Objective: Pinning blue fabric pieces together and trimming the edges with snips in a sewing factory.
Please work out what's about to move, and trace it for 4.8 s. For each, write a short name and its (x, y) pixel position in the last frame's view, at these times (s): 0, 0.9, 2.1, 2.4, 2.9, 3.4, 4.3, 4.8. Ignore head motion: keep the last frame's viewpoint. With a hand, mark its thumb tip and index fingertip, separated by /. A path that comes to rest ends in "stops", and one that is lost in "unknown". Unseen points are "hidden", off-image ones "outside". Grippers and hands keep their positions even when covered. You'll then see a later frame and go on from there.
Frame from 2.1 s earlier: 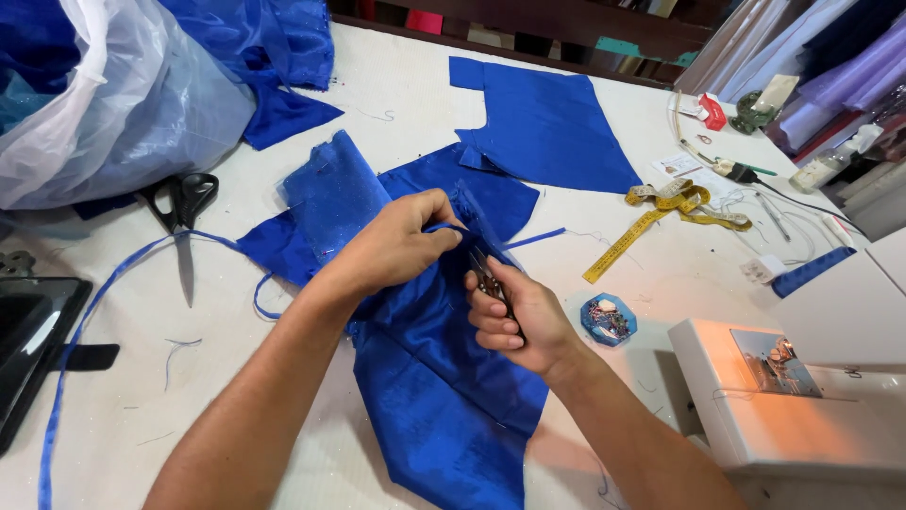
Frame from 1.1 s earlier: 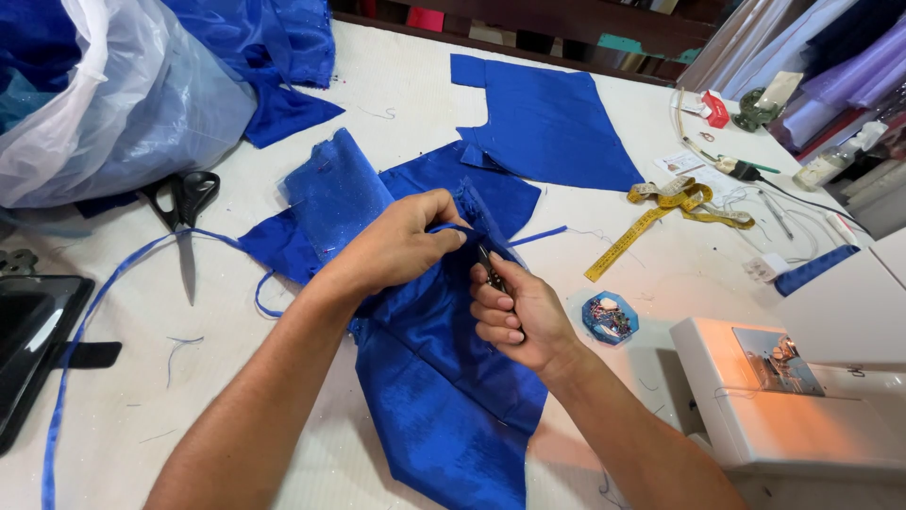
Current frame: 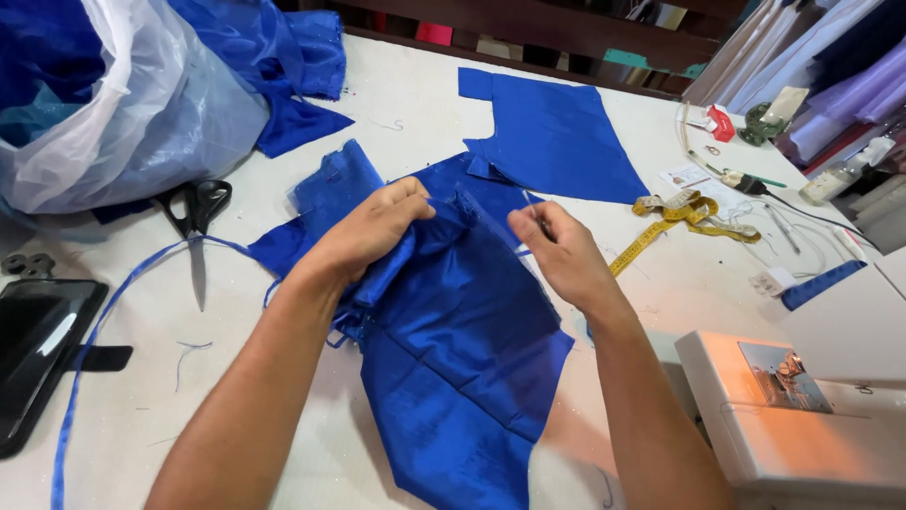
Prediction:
pinned blue satin garment: (446, 326) (436, 335) (442, 327) (441, 328) (436, 332) (437, 332) (438, 319) (425, 321)
small thread snips: (541, 222) (490, 260) (530, 242) (519, 243) (484, 251) (482, 250) (498, 215) (486, 226)
left hand: (433, 208)/(425, 219) (435, 205)/(425, 215) (403, 181)/(400, 188) (405, 180)/(408, 190) (397, 184)/(405, 192) (397, 186)/(409, 192) (353, 183)/(357, 185) (409, 224)/(407, 210)
right hand: (512, 213)/(516, 223) (484, 236)/(477, 258) (500, 246)/(510, 260) (524, 208)/(486, 236) (481, 227)/(466, 247) (478, 227)/(466, 248) (459, 229)/(469, 223) (449, 241)/(460, 239)

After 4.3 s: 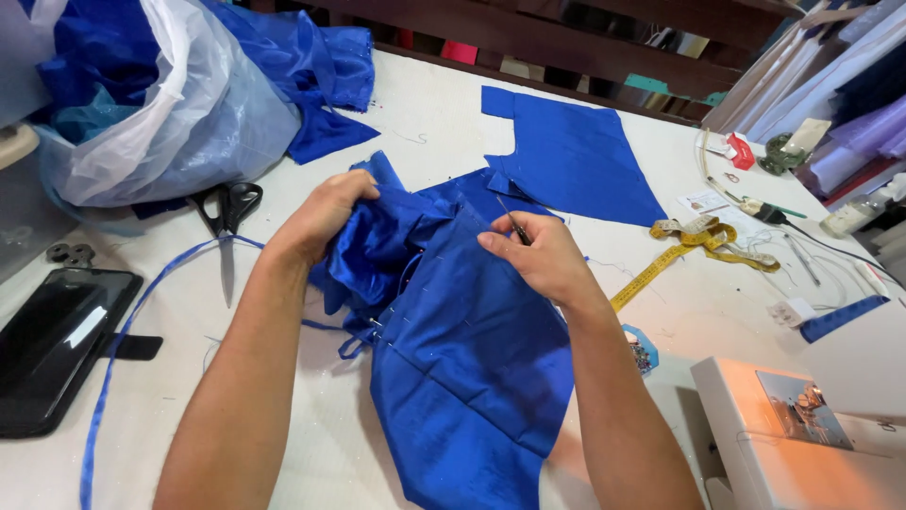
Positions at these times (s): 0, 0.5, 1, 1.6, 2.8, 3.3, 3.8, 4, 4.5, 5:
pinned blue satin garment: (453, 329) (441, 330) (434, 337) stops
small thread snips: (518, 229) (505, 239) (469, 253) stops
left hand: (377, 192)/(381, 193) (431, 234)/(429, 220) (433, 222)/(441, 220) (439, 220)/(447, 218) (434, 216)/(441, 219) (434, 219)/(441, 221) (432, 217)/(438, 224) (432, 217)/(437, 223) stops
right hand: (480, 241)/(489, 236) (469, 253)/(479, 251) (469, 229)/(450, 257) (467, 229)/(461, 251) stops

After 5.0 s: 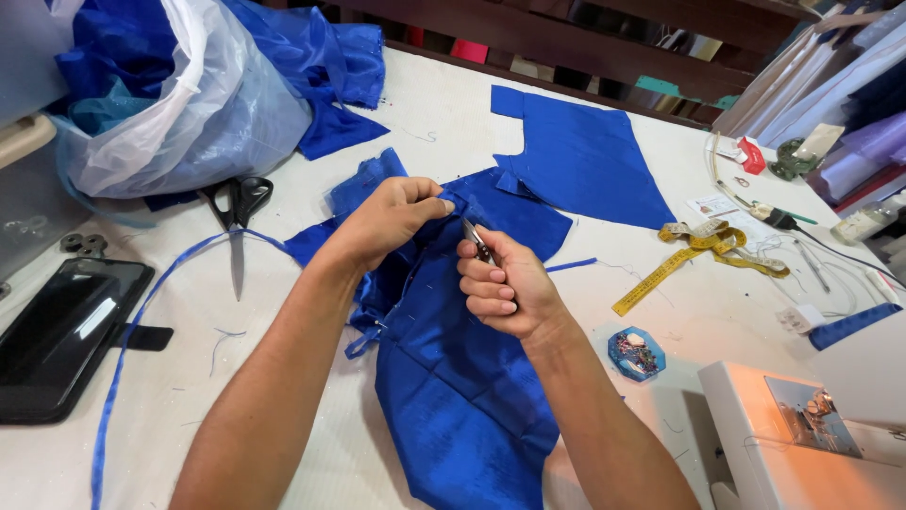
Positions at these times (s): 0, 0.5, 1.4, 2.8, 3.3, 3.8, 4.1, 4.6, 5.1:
small thread snips: (483, 251) (486, 249) (483, 249) (532, 226) (531, 224) (521, 229) (521, 234) (506, 240) (522, 218)
left hand: (443, 209)/(445, 217) (443, 207)/(445, 215) (444, 205)/(444, 208) (436, 199)/(438, 203) (441, 186)/(443, 198) (458, 249)/(455, 245) (437, 220)/(440, 221) (477, 206)/(474, 199) (472, 219)/(474, 208)
right hand: (475, 227)/(471, 248) (478, 226)/(474, 244) (476, 223)/(472, 246) (479, 237)/(511, 216) (490, 240)/(509, 222) (491, 234)/(501, 226) (482, 227)/(512, 235) (488, 221)/(466, 211) (514, 204)/(492, 229)

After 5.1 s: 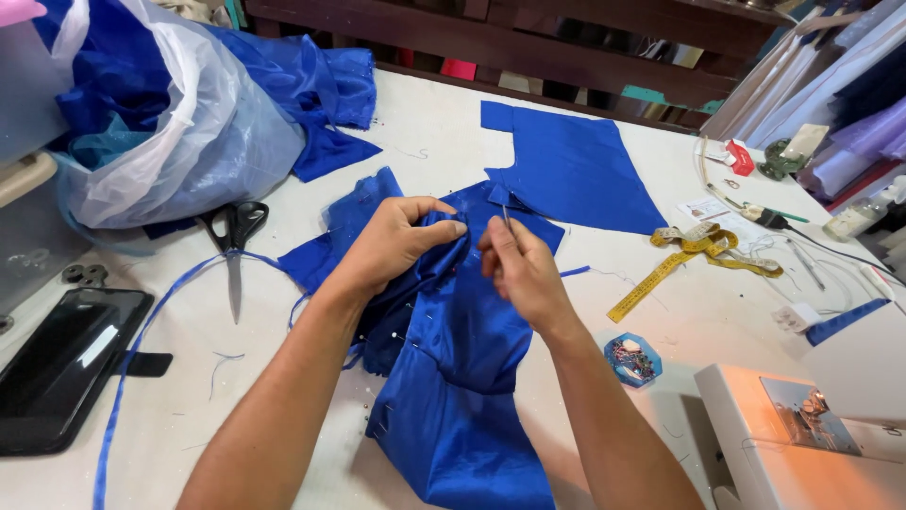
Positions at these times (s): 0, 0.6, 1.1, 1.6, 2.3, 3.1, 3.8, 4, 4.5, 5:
small thread snips: (508, 231) (492, 265) (489, 265) (490, 267) (524, 238) (528, 229) (504, 275) stops
left hand: (459, 234)/(461, 223) (460, 233)/(463, 224) (462, 237)/(464, 224) (462, 237)/(464, 226) (466, 241)/(467, 235) (460, 245)/(465, 242) (459, 245)/(466, 238) stops
right hand: (499, 218)/(480, 243) (488, 230)/(467, 269) (483, 226)/(463, 267) (482, 228)/(470, 267) (479, 242)/(496, 241) (482, 241)/(502, 231) (487, 239)/(482, 278) stops

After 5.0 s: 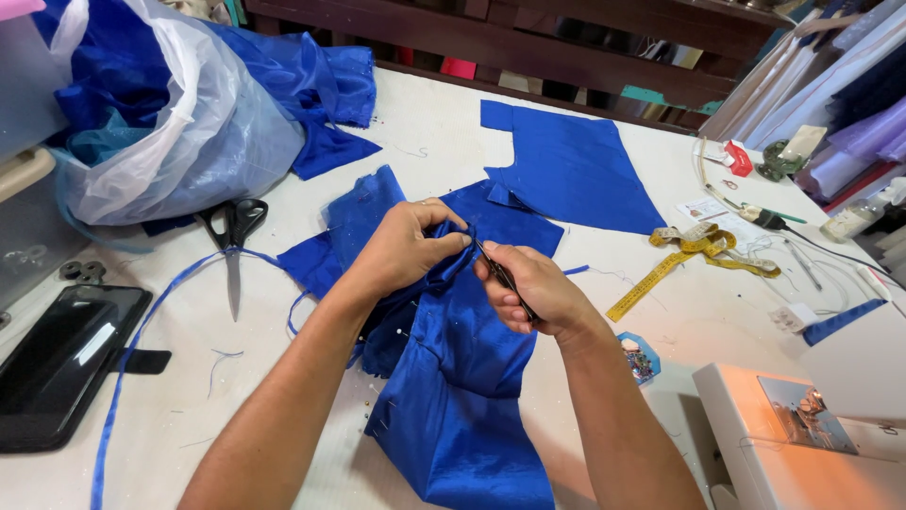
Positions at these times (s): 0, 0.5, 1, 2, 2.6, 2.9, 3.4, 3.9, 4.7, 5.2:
small thread snips: (504, 276) (510, 269) (510, 242) (521, 281) (519, 282) (517, 282) (526, 268) (527, 237) (539, 233) (537, 249)
left hand: (461, 243)/(472, 237) (458, 242)/(466, 235) (458, 247)/(468, 243) (457, 244)/(468, 241) (461, 254)/(472, 251) (463, 255)/(473, 251) (470, 252)/(472, 249) (475, 254)/(469, 251) (473, 251)/(465, 247) (476, 256)/(480, 259)
right hand: (486, 241)/(479, 274) (494, 230)/(481, 268) (479, 244)/(474, 248) (505, 243)/(489, 280) (499, 247)/(492, 278) (495, 249)/(493, 278) (511, 232)/(497, 260) (481, 253)/(493, 232) (495, 246)/(511, 232) (532, 256)/(502, 273)

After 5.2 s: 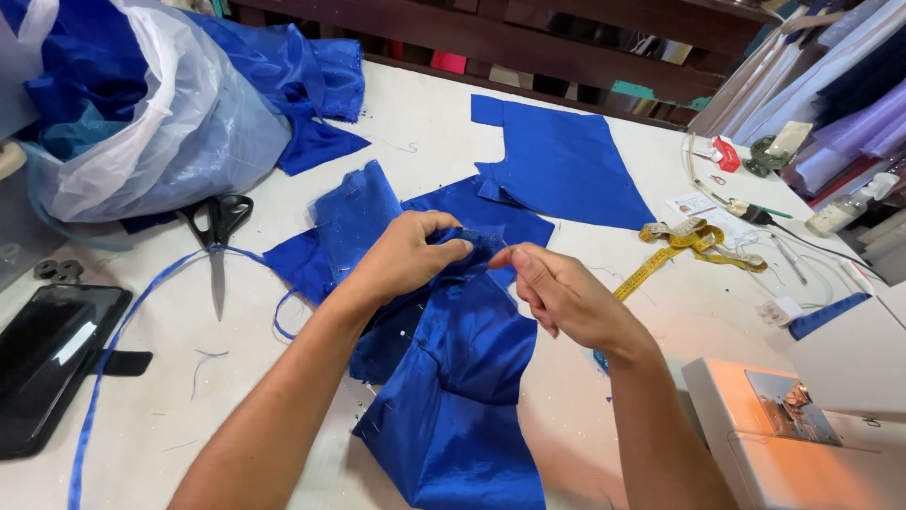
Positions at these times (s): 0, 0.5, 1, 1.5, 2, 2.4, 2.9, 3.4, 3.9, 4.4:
small thread snips: (527, 246) (524, 264) (520, 261) (521, 263) (534, 255) (567, 223) (539, 266) (536, 266) (531, 267) (540, 253)
left hand: (466, 253)/(470, 256) (479, 256)/(476, 250) (481, 254)/(474, 251) (481, 256)/(474, 254) (466, 242)/(462, 237) (471, 245)/(465, 241) (483, 257)/(478, 253) (482, 255)/(478, 254) (484, 255)/(478, 254) (474, 243)/(469, 245)
right hand: (523, 252)/(493, 270) (509, 266)/(521, 255) (505, 260)/(516, 255) (505, 261)/(516, 260) (492, 243)/(504, 261) (561, 222)/(560, 226) (523, 269)/(537, 260) (522, 268)/(532, 263) (519, 266)/(531, 264) (509, 251)/(516, 268)

